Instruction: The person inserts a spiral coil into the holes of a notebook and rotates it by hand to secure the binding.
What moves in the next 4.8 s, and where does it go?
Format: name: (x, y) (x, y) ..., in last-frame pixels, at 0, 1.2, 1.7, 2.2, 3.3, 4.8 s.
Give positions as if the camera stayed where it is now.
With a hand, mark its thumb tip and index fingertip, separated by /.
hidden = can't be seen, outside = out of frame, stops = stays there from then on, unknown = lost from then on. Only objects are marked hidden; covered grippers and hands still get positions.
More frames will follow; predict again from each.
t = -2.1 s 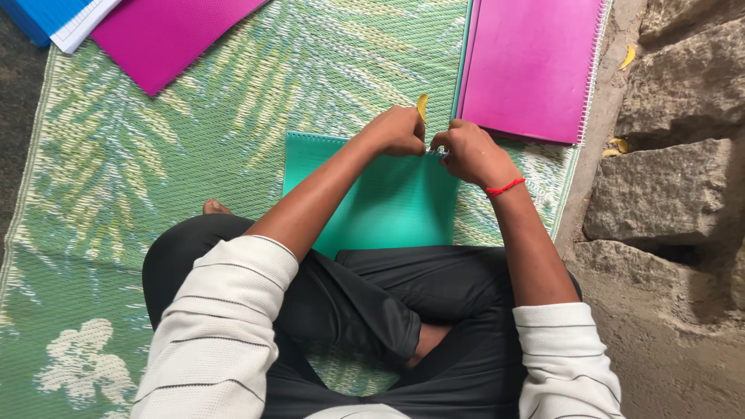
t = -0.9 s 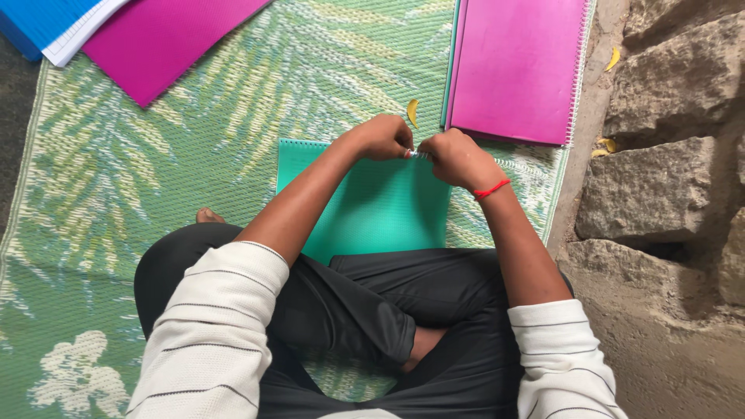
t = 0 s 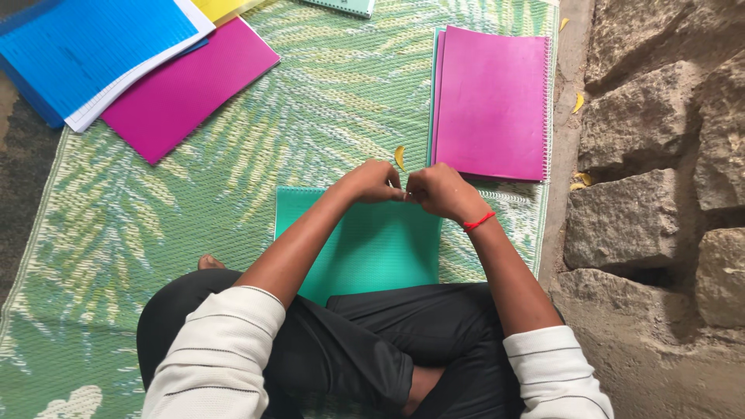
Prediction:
white spiral binding coil: (409, 194) (480, 192) (472, 191) (472, 192) (471, 191) (463, 186)
left hand: (401, 200)/(393, 191) (395, 197)/(392, 190) (395, 202)/(390, 194) (386, 200)/(387, 191) (383, 203)/(379, 192) (381, 198)/(376, 185)
right hand: (419, 197)/(413, 195) (418, 198)/(411, 197) (410, 194)/(405, 193) (404, 204)/(405, 194) (414, 200)/(412, 193) (396, 196)/(401, 184)

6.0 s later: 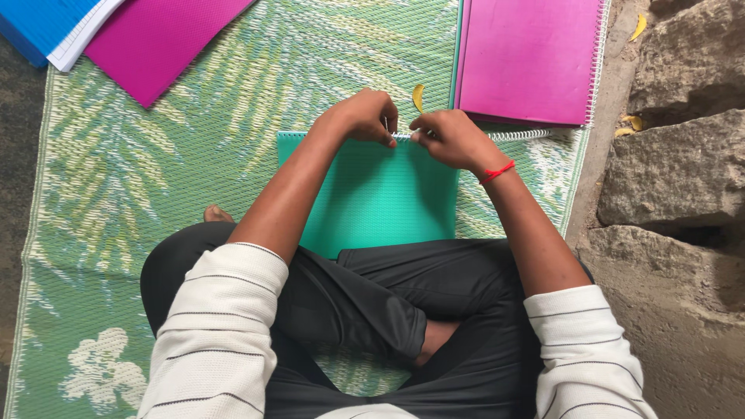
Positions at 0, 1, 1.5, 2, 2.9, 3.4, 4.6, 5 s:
white spiral binding coil: (491, 137) (488, 140) (492, 138) (492, 140) (499, 143) (496, 139) (507, 146) (504, 145)
right hand: (417, 141)/(414, 131) (418, 143)/(412, 131) (420, 139)/(418, 137) (419, 144)/(409, 136) (436, 148)/(436, 143) (431, 159)/(427, 145) (442, 158)/(440, 147) (440, 155)/(439, 144)

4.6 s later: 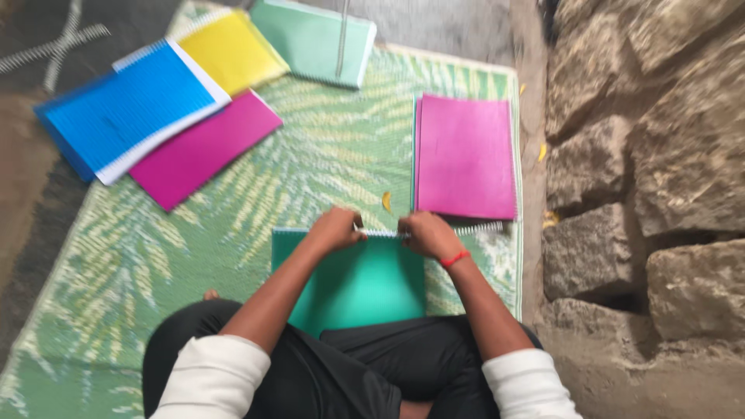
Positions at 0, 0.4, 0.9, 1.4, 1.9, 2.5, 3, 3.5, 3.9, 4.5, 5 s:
white spiral binding coil: (458, 232) (455, 231) (463, 237) (458, 233) (456, 226) (387, 230) (448, 222) stops
right hand: (406, 244)/(403, 235) (405, 241)/(402, 232) (409, 236)/(404, 233) (406, 241)/(400, 233) (407, 236)/(401, 236) (403, 230)/(395, 227) (396, 234)/(393, 225) (391, 235)/(395, 223) (393, 235)/(393, 231) (390, 239)/(394, 229) (394, 231)/(391, 226)

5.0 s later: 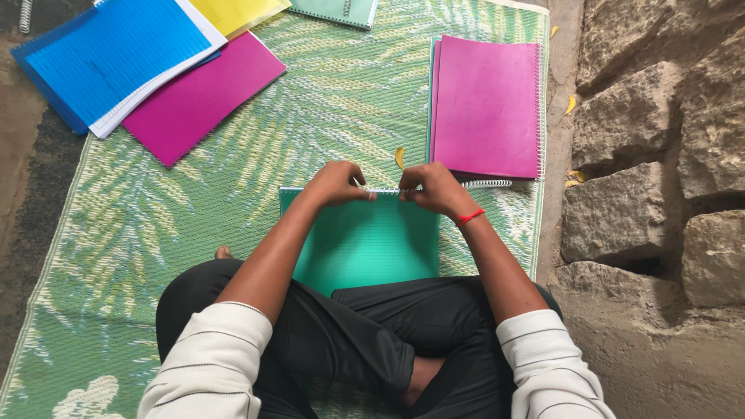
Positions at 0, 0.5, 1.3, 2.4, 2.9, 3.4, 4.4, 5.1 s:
white spiral binding coil: (464, 185) (468, 191) (414, 193) (390, 192) (403, 193) stops
left hand: (371, 198)/(359, 185) (367, 194)/(361, 188) (360, 198)/(360, 188) stops
right hand: (404, 194)/(401, 189) (407, 196)/(409, 191) (402, 199)/(405, 193) (395, 192)/(398, 191) (392, 203)/(398, 188) (396, 198)/(396, 189) (398, 205)/(397, 190) (399, 204)/(403, 194)

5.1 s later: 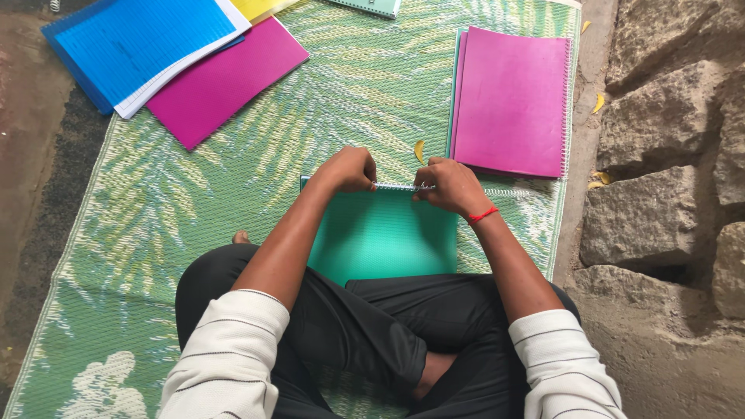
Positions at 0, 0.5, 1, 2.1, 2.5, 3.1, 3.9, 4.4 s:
white spiral binding coil: (424, 187) (423, 187) (420, 185) (399, 184) (400, 185) (409, 183) (414, 186) (408, 184)
right hand: (416, 199)/(420, 188) (415, 199)/(418, 187) (420, 189)/(412, 184) (408, 186)/(412, 184) (407, 188)/(412, 186) (423, 183)/(418, 182) (429, 192)/(424, 187) (424, 188)/(412, 182)

